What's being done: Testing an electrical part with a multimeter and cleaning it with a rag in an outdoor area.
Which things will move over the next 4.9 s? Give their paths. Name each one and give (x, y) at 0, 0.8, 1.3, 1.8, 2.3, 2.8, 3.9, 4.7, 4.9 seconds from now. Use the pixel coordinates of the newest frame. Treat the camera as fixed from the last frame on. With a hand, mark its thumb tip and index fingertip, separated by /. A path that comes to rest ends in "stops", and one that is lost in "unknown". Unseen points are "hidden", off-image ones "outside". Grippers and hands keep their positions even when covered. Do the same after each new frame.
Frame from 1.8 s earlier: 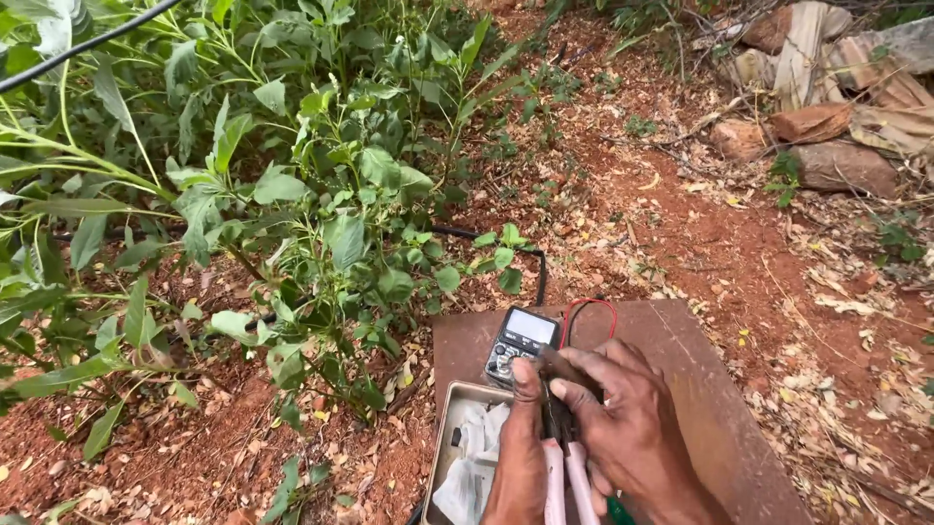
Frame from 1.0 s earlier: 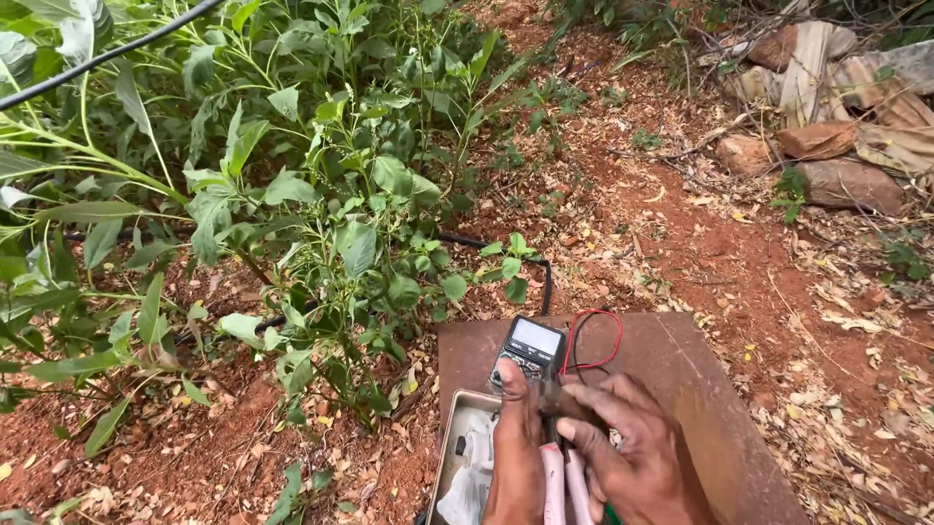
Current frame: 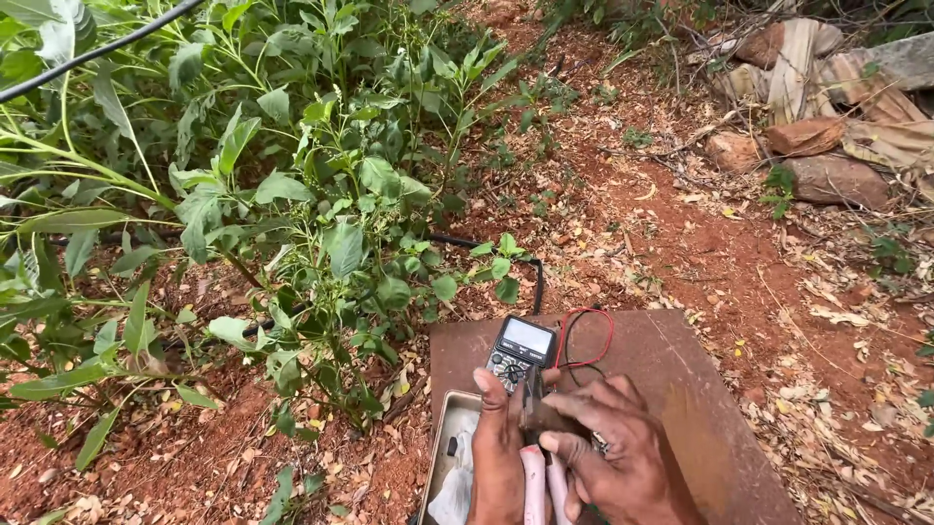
pliers with pink handles: (543, 458) (543, 453) (557, 461) (559, 459) (554, 446) (557, 452) (563, 459) (567, 478) (585, 515)
small electrical part with metal contacts: (546, 414) (549, 406) (563, 383) (568, 375) (575, 401) (571, 395) (560, 368) (593, 403) (588, 407)
left hand: (468, 378)/(559, 378) (467, 377)/(558, 371) (480, 381)/(582, 377) (497, 371)/(589, 379) (522, 369)/(557, 362) (526, 378)/(556, 357) (531, 387)/(558, 368) (547, 424)/(549, 412) (573, 455)/(559, 436)
right hand: (551, 430)/(554, 396) (548, 430)/(549, 390) (556, 405)/(559, 373) (566, 389)/(566, 367) (590, 392)/(560, 382) (568, 406)/(573, 359) (558, 382)/(566, 344) (600, 400)/(582, 385) (605, 403)/(579, 386)

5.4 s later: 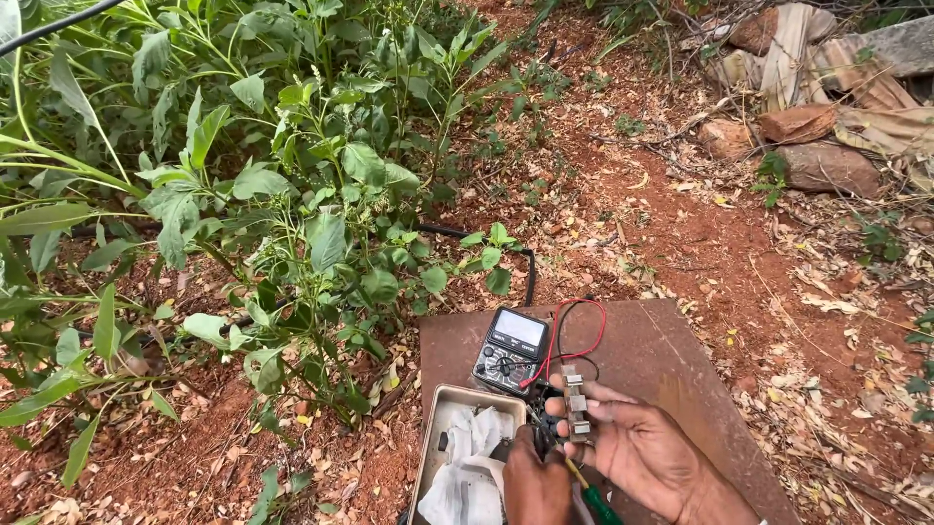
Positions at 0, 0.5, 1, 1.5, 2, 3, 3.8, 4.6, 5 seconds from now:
pliers with pink handles: (575, 502) (571, 495) (551, 498) stops
small electrical part with metal contacts: (575, 404) (573, 406) (502, 413) (469, 394) (514, 397) (530, 397) (539, 407) stops
white and grey rag: (467, 471) (467, 471) (467, 471) (534, 429) (557, 386) (572, 393) (578, 436) (586, 429) (591, 415)
left hand: (559, 447)/(549, 430) (531, 427)/(535, 417) (472, 373)/(489, 378) (435, 373)/(468, 355) (489, 379)/(498, 360) (469, 360)/(540, 344) (481, 348)/(550, 329) (551, 379)/(556, 369) (534, 382)/(534, 335)
right hand: (590, 404)/(556, 383) (588, 402)/(555, 387) (541, 418)/(526, 415) (563, 405)/(552, 406) (560, 360)/(555, 355) (566, 368)/(562, 359) (591, 407)/(566, 387) (579, 389)/(572, 362) (575, 363)/(572, 333)

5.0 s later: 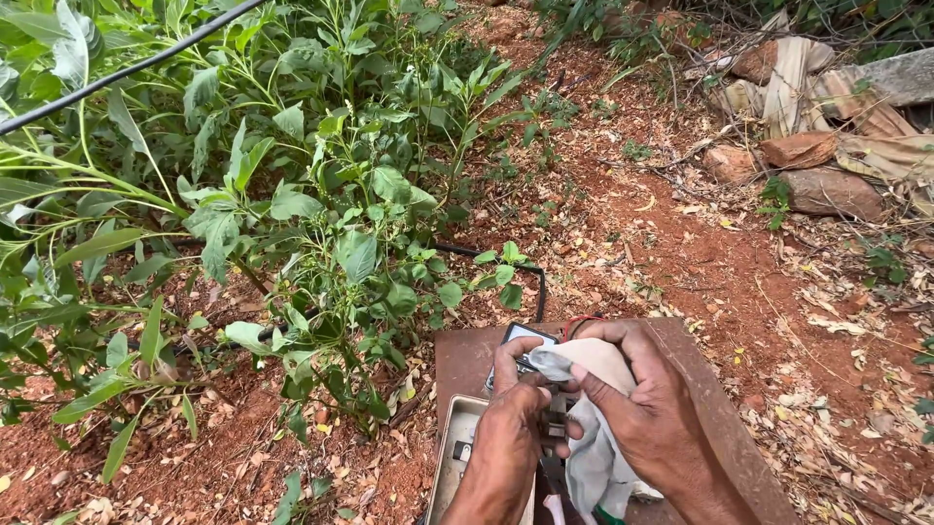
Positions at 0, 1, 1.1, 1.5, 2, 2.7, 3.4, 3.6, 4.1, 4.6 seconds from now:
small electrical part with metal contacts: (552, 411) (524, 407) (529, 407) (529, 405) (528, 403) (518, 405) (516, 397) (512, 398) stops
white and grey rag: (593, 416) (559, 412) (566, 412) (556, 386) (530, 371) (525, 366) (523, 377) (519, 376) (516, 382) (526, 384)
left hand: (541, 390)/(541, 347) (513, 362)/(517, 368) (520, 374)/(531, 364) (535, 379)/(532, 360) (515, 361)/(523, 366) (504, 372)/(514, 346) (501, 367)/(519, 359) (505, 377)/(522, 354) (502, 358)/(508, 359) (478, 355)/(499, 364)
right hand: (579, 372)/(576, 344) (579, 410)/(575, 402) (587, 406)/(580, 395) (567, 406)/(563, 380) (556, 406)/(550, 386) (560, 402)/(558, 393) (568, 409)/(554, 379) (563, 414)/(551, 381) (565, 419)/(545, 385) (593, 411)/(581, 385)

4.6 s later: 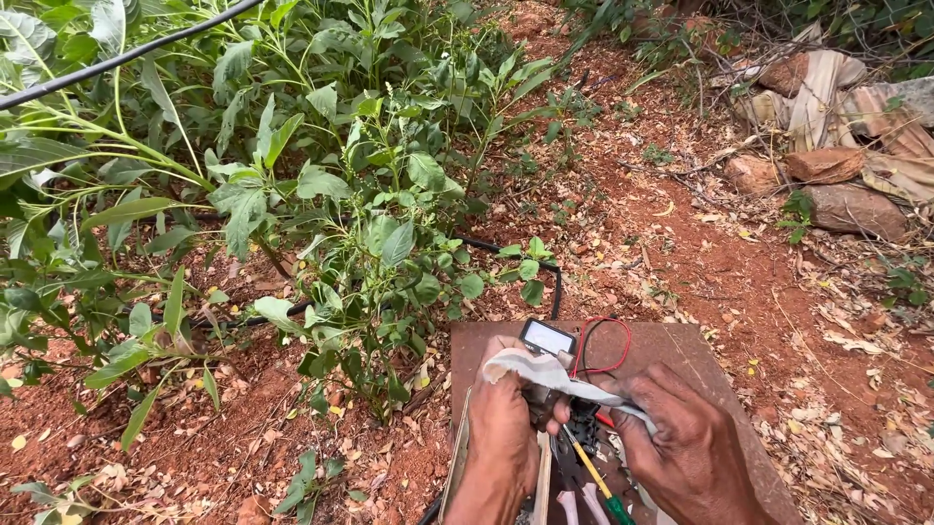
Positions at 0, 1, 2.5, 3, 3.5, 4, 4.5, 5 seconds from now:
small electrical part with metal contacts: (536, 397) (504, 385) (546, 373) (516, 359) (518, 356) (499, 344) (521, 362) (536, 366)
white and grey rag: (559, 379) (621, 408) (578, 374) (547, 388) (547, 395) (549, 425) (617, 430) (570, 398)
left hand: (507, 347)/(528, 357) (507, 350)/(506, 338) (541, 345)/(528, 321) (531, 343)/(520, 341) (540, 347)/(529, 337) (500, 329)/(489, 329) (511, 341)/(520, 326) (534, 337)/(537, 338)
right hand: (623, 412)/(613, 384) (644, 396)/(634, 400) (573, 371)/(558, 337) (568, 425)/(543, 405) (576, 444)/(546, 421) (602, 467)/(585, 489) (607, 382)/(593, 380) (583, 373)/(562, 349)

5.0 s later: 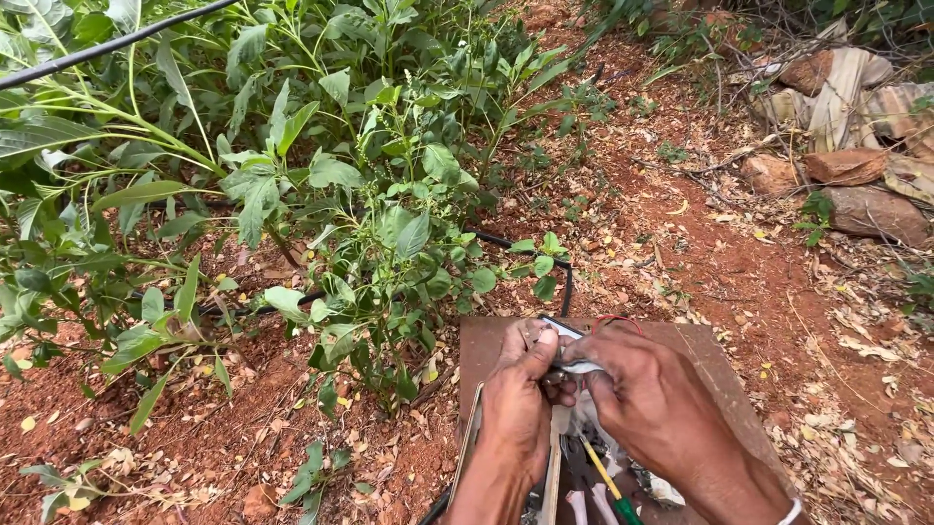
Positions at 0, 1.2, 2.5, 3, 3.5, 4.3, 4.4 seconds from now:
small electrical part with metal contacts: (549, 363) (545, 370) (539, 412) (538, 401) (529, 382) (536, 388) (528, 369)
white and grey rag: (584, 397) (688, 416) (572, 415) (576, 423) (574, 413) (553, 373) (564, 401)
left hand: (547, 334)/(550, 335) (550, 349)/(538, 341) (526, 370)/(578, 303) (528, 347)/(564, 320) (495, 332)/(551, 335) (514, 339)/(555, 337) (495, 330)/(536, 328)
right hand: (598, 372)/(577, 347) (748, 330)/(712, 324) (550, 374)/(549, 356) (553, 378)/(546, 350) (571, 380)/(559, 359) (560, 376)/(550, 343) (572, 412)/(562, 372)

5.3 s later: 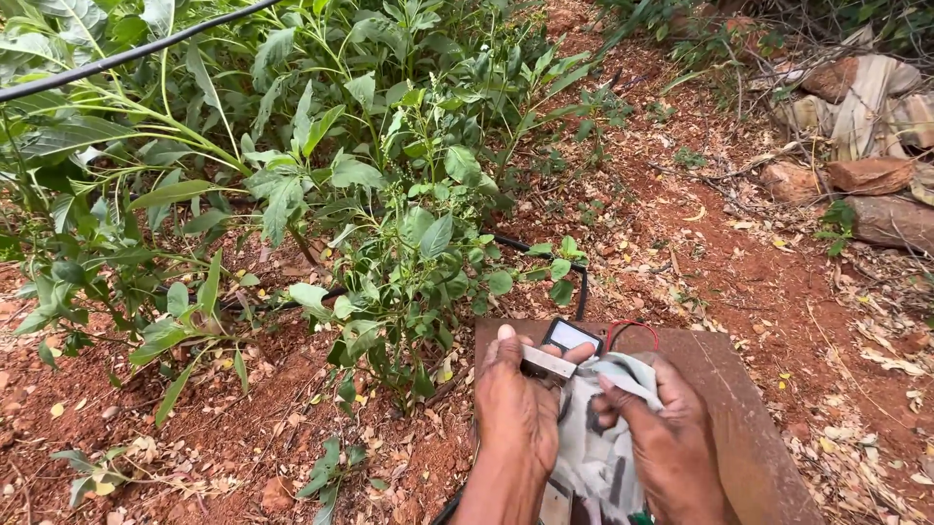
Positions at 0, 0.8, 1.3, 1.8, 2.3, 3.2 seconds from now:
small electrical part with metal contacts: (546, 365) (546, 377) (573, 382) (559, 380) (546, 379) (548, 387)
white and grey rag: (601, 430) (633, 394) (615, 366) (617, 398) (643, 416) (552, 434)
left hand: (499, 331)/(524, 339) (509, 321)/(540, 343) (538, 330)/(576, 346) (584, 337)/(570, 325) (521, 322)/(564, 362) (549, 354)/(557, 353)
right hand: (601, 387)/(600, 368) (654, 362)/(653, 359) (605, 347)/(603, 347) (611, 370)/(605, 373) (682, 362)/(667, 351) (567, 457)/(561, 448)

